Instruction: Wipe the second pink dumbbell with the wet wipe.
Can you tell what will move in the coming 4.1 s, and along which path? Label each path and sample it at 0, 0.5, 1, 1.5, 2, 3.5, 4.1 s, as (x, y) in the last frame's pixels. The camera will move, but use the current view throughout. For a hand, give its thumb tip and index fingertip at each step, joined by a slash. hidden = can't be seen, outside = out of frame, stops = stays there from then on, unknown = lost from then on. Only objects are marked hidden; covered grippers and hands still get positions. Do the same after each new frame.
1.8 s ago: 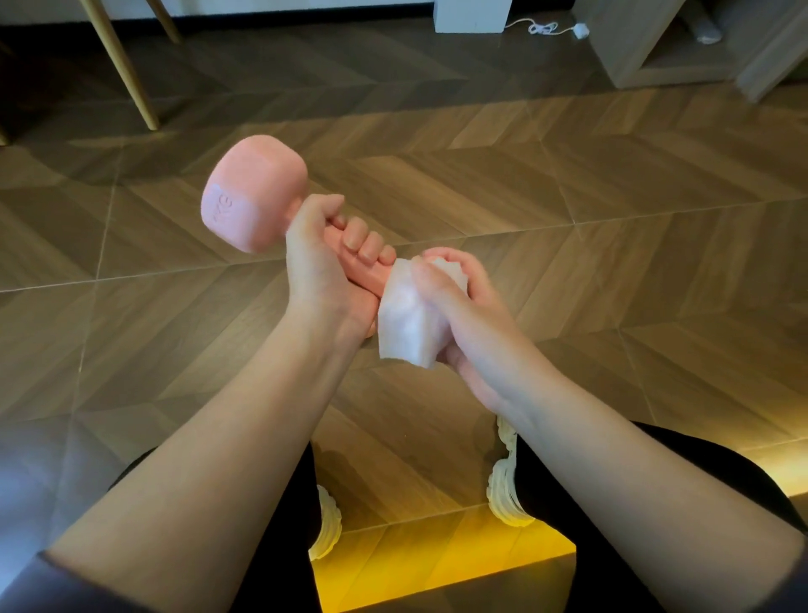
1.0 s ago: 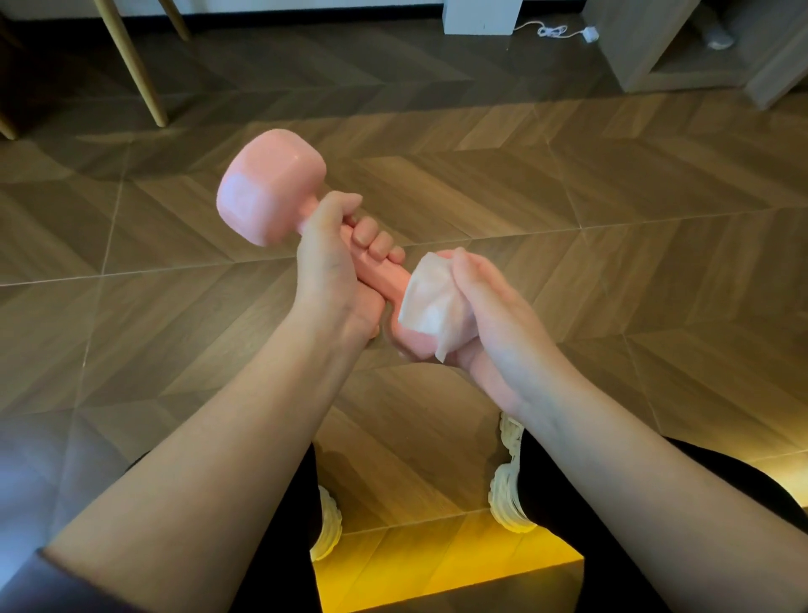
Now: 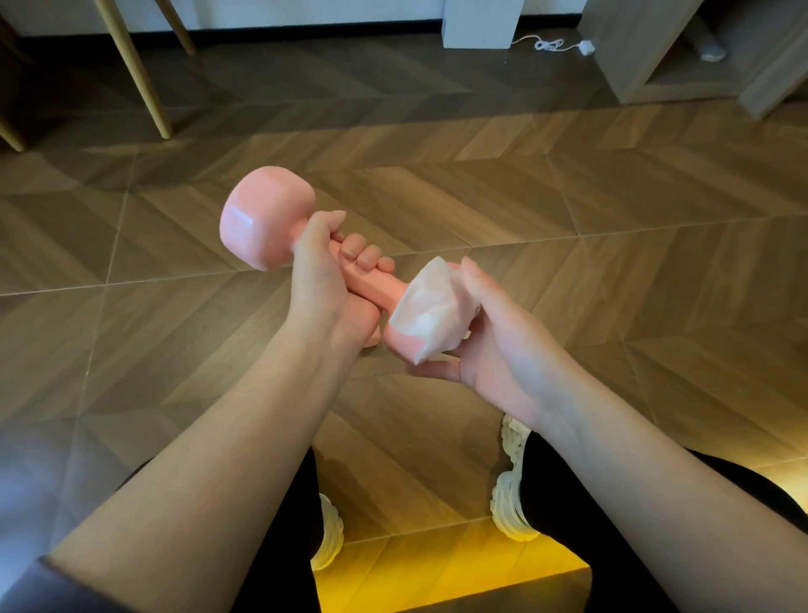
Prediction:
pink dumbbell: (353, 270) (358, 268) (374, 276) (352, 276) (367, 290) (379, 294) (373, 291)
white wet wipe: (433, 308) (456, 316) (449, 323) (426, 318) (415, 343) (424, 342) hidden
left hand: (351, 217)/(336, 240) (361, 212)/(342, 239) (378, 213)/(367, 242) (355, 212)/(344, 240) (392, 237)/(372, 260) (408, 243)/(392, 261) (395, 234)/(379, 256)
right hand: (448, 266)/(417, 274) (438, 287)/(418, 278) (449, 289)/(435, 287) (450, 335)/(418, 294) (401, 394)/(410, 339) (390, 397)/(415, 341) (387, 403)/(402, 344)

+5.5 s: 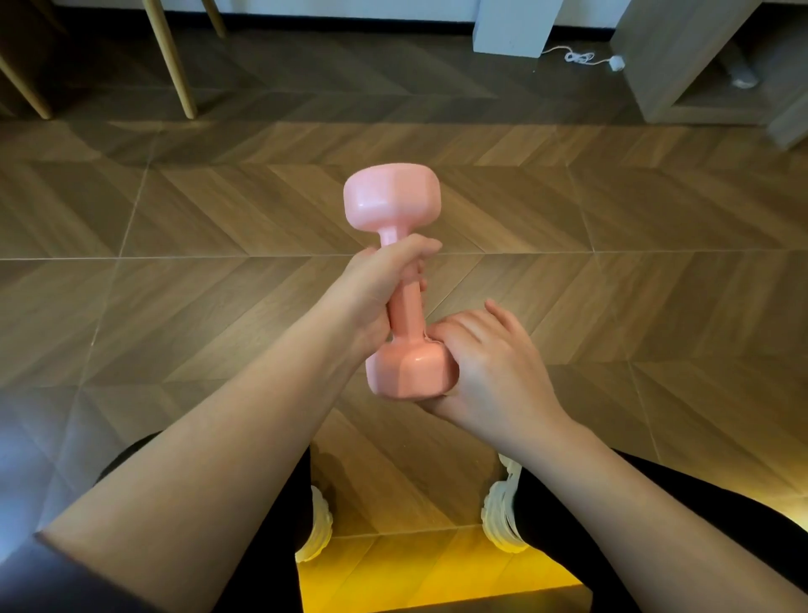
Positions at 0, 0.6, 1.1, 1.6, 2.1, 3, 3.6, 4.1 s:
left hand: (444, 249)/(426, 258) (437, 240)/(419, 258) (434, 248)/(416, 260) (443, 249)/(428, 258) (442, 252)/(420, 264) (434, 247)/(413, 260) (425, 225)/(401, 244) (423, 232)/(408, 248)
right hand: (412, 389)/(430, 349) (408, 392)/(423, 347) (407, 387)/(423, 340) (412, 389)/(427, 351) (417, 397)/(430, 348) (404, 406)/(419, 355) (397, 382)/(431, 331) (392, 396)/(418, 342)

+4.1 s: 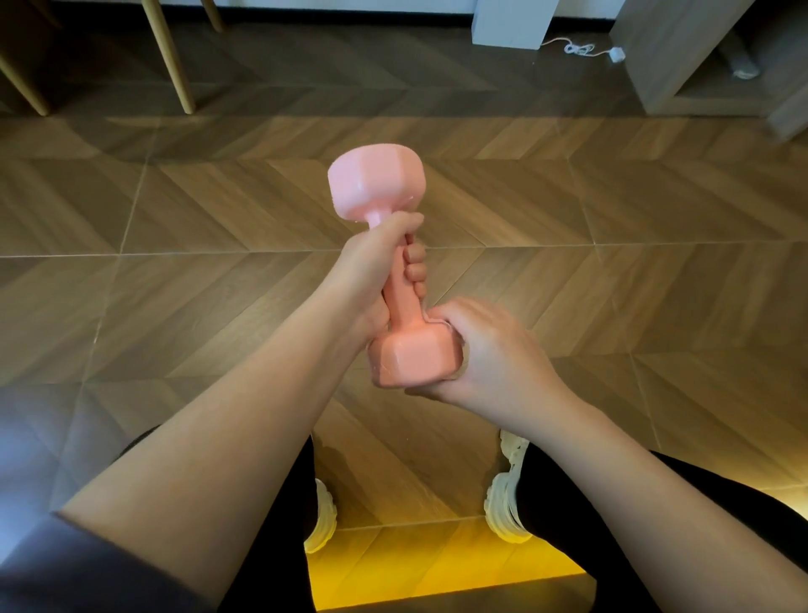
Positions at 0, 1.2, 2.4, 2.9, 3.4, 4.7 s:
pink dumbbell: (398, 273) (418, 291) (520, 231) (528, 211) (533, 207) (542, 229)
white wet wipe: (433, 319) (446, 328) (479, 247) (482, 233) (490, 228) (583, 224)
left hand: (426, 222)/(410, 238) (435, 239)/(430, 260) (486, 296)/(446, 261) (484, 254)/(476, 269) (468, 245)/(468, 262) (493, 277)/(458, 246)
right hand: (396, 386)/(421, 332) (427, 329)/(440, 316) (468, 256)/(461, 256) (480, 245)/(464, 244) (480, 236)/(465, 230) (601, 187)/(573, 180)

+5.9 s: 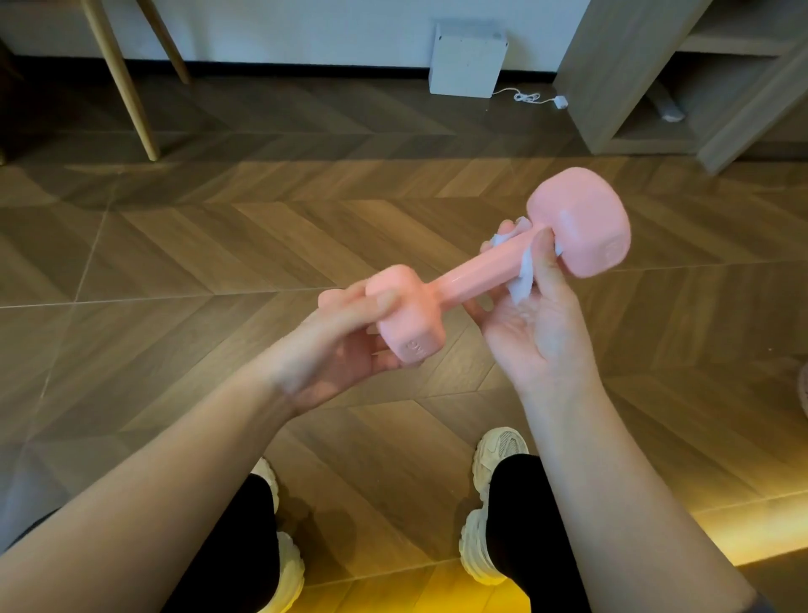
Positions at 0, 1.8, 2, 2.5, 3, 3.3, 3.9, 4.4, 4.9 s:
pink dumbbell: (486, 270) (478, 277) (479, 277) (473, 270) (456, 260) (469, 272) (465, 290) (467, 275) (474, 265)
white wet wipe: (521, 263) (504, 263) (507, 266) (450, 287) (441, 278) (464, 277) (449, 299) (483, 268) (526, 246)
left hand: (413, 304)/(421, 294) (416, 321)/(397, 289) (439, 352)/(401, 279) (423, 325)/(401, 286) (408, 306)/(391, 286) (420, 320)/(391, 286) (428, 361)/(399, 276) (430, 352)/(397, 270) (404, 310)/(431, 318)
right hand: (530, 234)/(511, 219) (518, 233)/(499, 236) (534, 238)/(496, 237) (436, 275)/(423, 282) (427, 290)/(404, 288) (452, 274)/(437, 271) (424, 298)/(411, 299) (464, 262)/(447, 256) (520, 231)/(500, 219)

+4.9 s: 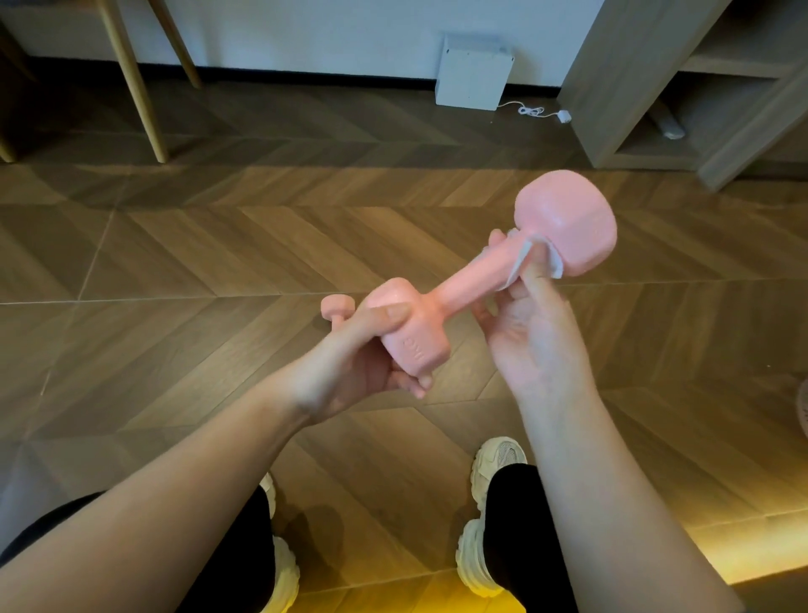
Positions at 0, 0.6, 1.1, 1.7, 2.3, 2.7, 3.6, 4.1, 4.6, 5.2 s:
pink dumbbell: (482, 276) (480, 260) (473, 282) (471, 284) (482, 282) (474, 276) (505, 295) (515, 290) (488, 257) (500, 271)
white wet wipe: (533, 258) (452, 282) (499, 267) (509, 267) (511, 273) (451, 289) (545, 276) (556, 264) (457, 290) (473, 292)
left hand: (413, 318)/(438, 326) (418, 305)/(421, 294) (401, 279)/(442, 331) (403, 288)/(432, 328) (439, 364)/(406, 271) (428, 345)/(399, 286) (457, 341)/(447, 338) (467, 333)/(458, 328) (398, 281)/(453, 359) (442, 330)/(416, 295)
right hand: (529, 243)/(507, 231) (429, 283)/(427, 274) (498, 254)/(490, 243) (503, 251)/(494, 256) (509, 260)/(490, 253) (433, 292)/(422, 286) (560, 260)/(530, 250) (560, 248)/(554, 240) (432, 294)/(429, 281) (452, 288)/(445, 283)

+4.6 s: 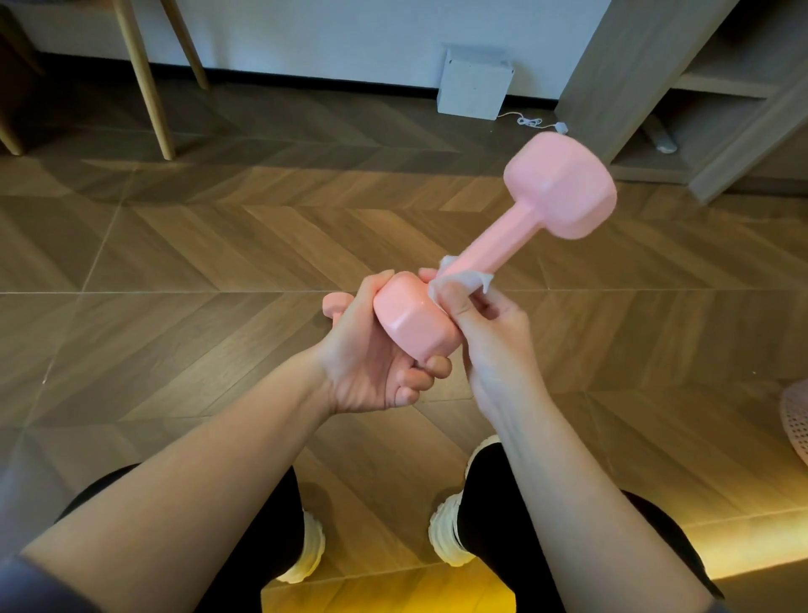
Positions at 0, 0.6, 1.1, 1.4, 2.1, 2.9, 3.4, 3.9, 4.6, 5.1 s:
pink dumbbell: (490, 250) (501, 263) (470, 303) (421, 337) (430, 332) (422, 301) (356, 270) (348, 305) (390, 346) (356, 355)
white wet wipe: (461, 279) (475, 283) (482, 283) (442, 333) (432, 305) (472, 292) (425, 317) (454, 282) (475, 283) (450, 287)
left hand: (405, 272)/(456, 344) (447, 315)/(422, 285) (427, 322)/(413, 276) (446, 317)/(414, 224) (393, 261)/(416, 297) (435, 337)/(435, 342) (387, 260)/(380, 275) (379, 248)/(370, 280) (435, 315)/(413, 336) (431, 360)/(409, 341)
right hand: (439, 282)/(435, 272) (456, 279)/(449, 275) (479, 272)/(478, 288) (403, 321)/(422, 341) (424, 292)/(431, 303) (462, 282)/(462, 278) (402, 324)/(388, 321) (457, 279)/(442, 262) (469, 288)/(438, 277) (444, 285)/(413, 294)

